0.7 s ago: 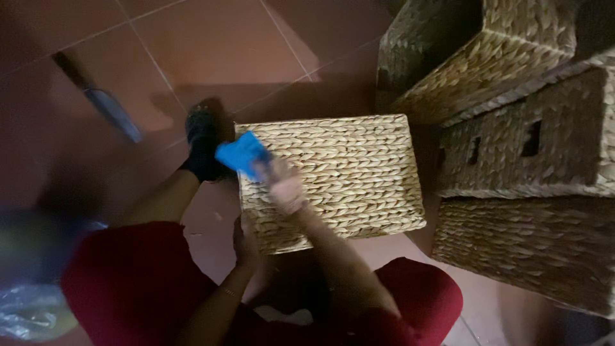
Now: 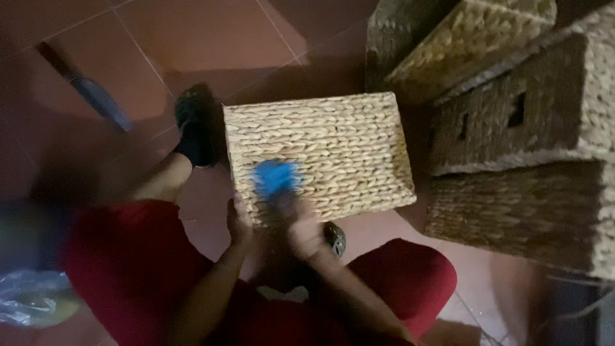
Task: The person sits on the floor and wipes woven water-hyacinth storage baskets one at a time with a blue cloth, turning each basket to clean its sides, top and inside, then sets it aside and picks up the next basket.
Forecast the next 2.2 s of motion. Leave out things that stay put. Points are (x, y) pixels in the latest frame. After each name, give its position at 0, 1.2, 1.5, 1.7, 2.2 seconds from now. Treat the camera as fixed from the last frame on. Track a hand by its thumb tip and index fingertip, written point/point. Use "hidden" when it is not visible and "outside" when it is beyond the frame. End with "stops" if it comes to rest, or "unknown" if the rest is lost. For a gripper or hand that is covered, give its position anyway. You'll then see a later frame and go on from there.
blue cloth: (275, 179) (361, 166) (349, 163) (281, 181) (324, 172)
left hand: (237, 187)/(250, 189) (230, 181)/(251, 168) (234, 180)/(253, 171) (236, 177)/(255, 176) (234, 179)/(247, 175)
right hand: (293, 217)/(287, 199) (373, 192)/(370, 175) (350, 192)/(352, 172) (298, 208)/(293, 190) (346, 192)/(347, 175)

